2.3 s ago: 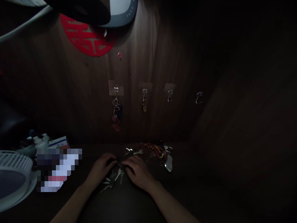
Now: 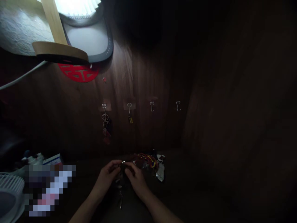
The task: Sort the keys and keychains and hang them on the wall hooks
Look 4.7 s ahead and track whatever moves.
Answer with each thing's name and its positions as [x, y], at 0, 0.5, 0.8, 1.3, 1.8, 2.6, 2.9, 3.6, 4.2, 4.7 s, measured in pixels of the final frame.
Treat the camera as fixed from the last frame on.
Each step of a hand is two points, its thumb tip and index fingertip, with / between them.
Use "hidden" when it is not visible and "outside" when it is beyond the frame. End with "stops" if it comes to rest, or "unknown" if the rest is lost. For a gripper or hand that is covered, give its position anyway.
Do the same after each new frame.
small dark key on a ring: [123, 166] [130, 166] [125, 167] [119, 158] [122, 151] [124, 161] [125, 161] [126, 161] [123, 162] [126, 162]
left hand: [121, 167]/[122, 163] [127, 170]/[129, 162] [123, 166]/[126, 166] [117, 152]/[117, 158] [120, 145]/[119, 150] [123, 159]/[119, 168] [124, 163]/[123, 166] [121, 161]/[123, 163] [121, 161]/[122, 163] [123, 163]/[125, 162]
right hand: [126, 169]/[123, 165] [130, 166]/[128, 164] [127, 167]/[125, 168] [120, 162]/[121, 164] [126, 155]/[124, 158] [131, 161]/[127, 160] [131, 161]/[128, 161] [130, 156]/[131, 158] [124, 166]/[123, 165] [128, 160]/[128, 162]

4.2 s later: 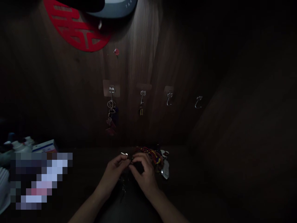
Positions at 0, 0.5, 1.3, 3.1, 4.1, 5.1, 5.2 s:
small dark key on a ring: [131, 160] [134, 159] [132, 159] [141, 108] stops
right hand: [132, 165]/[132, 163] [138, 158]/[137, 160] [136, 158]/[135, 158] [145, 116]/[145, 119] [138, 167]/[138, 170] [126, 187]/[126, 170] [126, 184]/[125, 171]

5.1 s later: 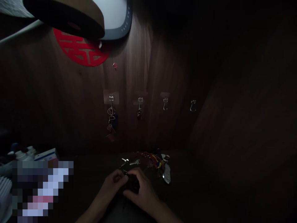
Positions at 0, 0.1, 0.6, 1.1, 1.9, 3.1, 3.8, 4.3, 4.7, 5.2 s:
small bunch of brass keys: [127, 177] [127, 178] [129, 178] [128, 178] [129, 178] [126, 182] [128, 178] [142, 135] [140, 113] [140, 118]
left hand: [129, 175]/[125, 181] [129, 176]/[126, 182] [128, 184]/[131, 178] [127, 179]/[127, 188] [132, 188]/[132, 175] [124, 172]/[130, 186] [127, 178]/[128, 188] unknown
right hand: [127, 193]/[127, 175] [128, 190]/[126, 176] [134, 176]/[131, 177] [135, 177]/[131, 173] [132, 174]/[132, 177] [129, 179]/[130, 183] [135, 181]/[131, 182] [145, 130]/[145, 132] [143, 106]/[142, 109] [143, 122]/[141, 122]

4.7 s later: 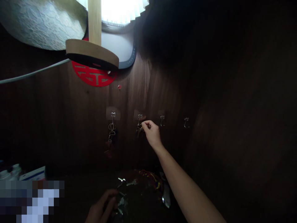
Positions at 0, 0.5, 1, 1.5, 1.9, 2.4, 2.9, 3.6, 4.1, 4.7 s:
small bunch of dark metal keys: hidden hidden [123, 203] [123, 203] [130, 206] [130, 203] [125, 201] [124, 197] [125, 200] [122, 200]
right hand: [143, 123]/[142, 125] [142, 138]/[141, 137] [136, 186]/[134, 188] [134, 220]/[135, 217] [131, 203]/[133, 206] [130, 193]/[131, 199] [128, 196]/[130, 199] [126, 202]/[127, 195] [135, 187]/[130, 190] [124, 207]/[125, 201]

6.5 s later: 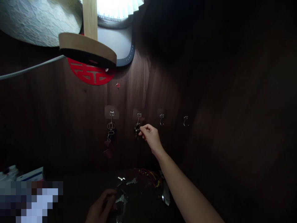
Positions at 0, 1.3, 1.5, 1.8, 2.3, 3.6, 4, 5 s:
bunch of round-headed silver keys: [123, 220] [123, 220] [123, 220] [120, 217] [115, 213] [112, 192] [117, 194] [122, 209]
right hand: [140, 128]/[141, 131] [134, 198]/[127, 193] [131, 204]/[125, 196] [134, 203]/[132, 203] [137, 200]/[135, 201] [137, 190]/[135, 194] [129, 202]/[126, 194] [129, 199]/[123, 197]

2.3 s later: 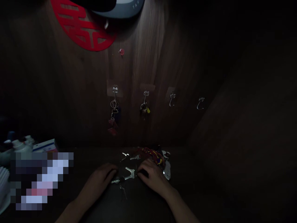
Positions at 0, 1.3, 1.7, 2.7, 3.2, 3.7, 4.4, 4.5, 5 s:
bunch of round-headed silver keys: [119, 183] [117, 166] [121, 168] [126, 180] [124, 184] [136, 170] [149, 109] [147, 109] [144, 111]
left hand: [116, 171]/[120, 171] [114, 161]/[116, 164] [119, 165]/[122, 168] [128, 171]/[128, 180] [127, 173]/[126, 185] [119, 165]/[121, 166] stops
right hand: [140, 173]/[138, 174] [141, 165]/[139, 168] [132, 175]/[130, 168] [132, 172]/[127, 170] [130, 180]/[125, 181] [142, 164]/[140, 166] [152, 99]/[152, 101] [150, 99]/[150, 101] [150, 108]/[149, 110]

